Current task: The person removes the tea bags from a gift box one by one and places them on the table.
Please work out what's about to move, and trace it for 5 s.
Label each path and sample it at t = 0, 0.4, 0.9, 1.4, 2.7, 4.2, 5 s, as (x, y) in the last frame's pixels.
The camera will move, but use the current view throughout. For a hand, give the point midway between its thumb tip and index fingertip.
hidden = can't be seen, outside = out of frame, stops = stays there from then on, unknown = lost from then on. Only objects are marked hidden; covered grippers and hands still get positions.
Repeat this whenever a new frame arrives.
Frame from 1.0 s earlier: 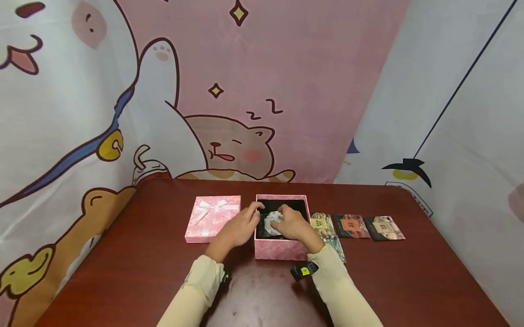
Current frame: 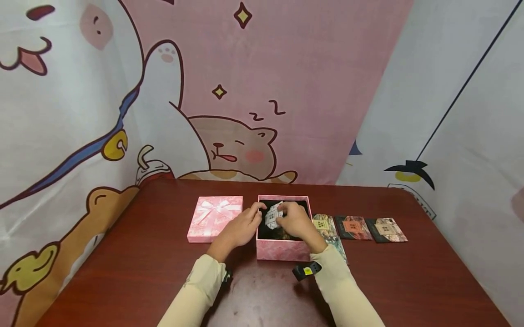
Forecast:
white and black tea bag packet: (273, 217) (277, 212) (310, 213) (349, 225) (365, 251) stops
right hand: (283, 214) (293, 209) (329, 209) (370, 223) (381, 248) (343, 211) (294, 208)

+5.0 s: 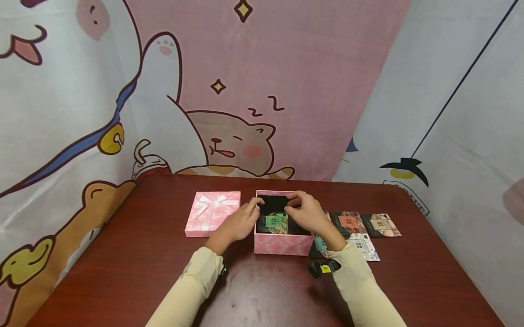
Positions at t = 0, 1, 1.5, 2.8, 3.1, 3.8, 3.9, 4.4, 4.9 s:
green and black tea bag packet: (273, 223) (272, 222) (271, 221) (292, 208) (318, 210) (381, 228) (388, 233) (402, 250) (401, 253)
right hand: (292, 203) (282, 211) (281, 210) (307, 204) (336, 205) (401, 225) (407, 229) (420, 246) (423, 245)

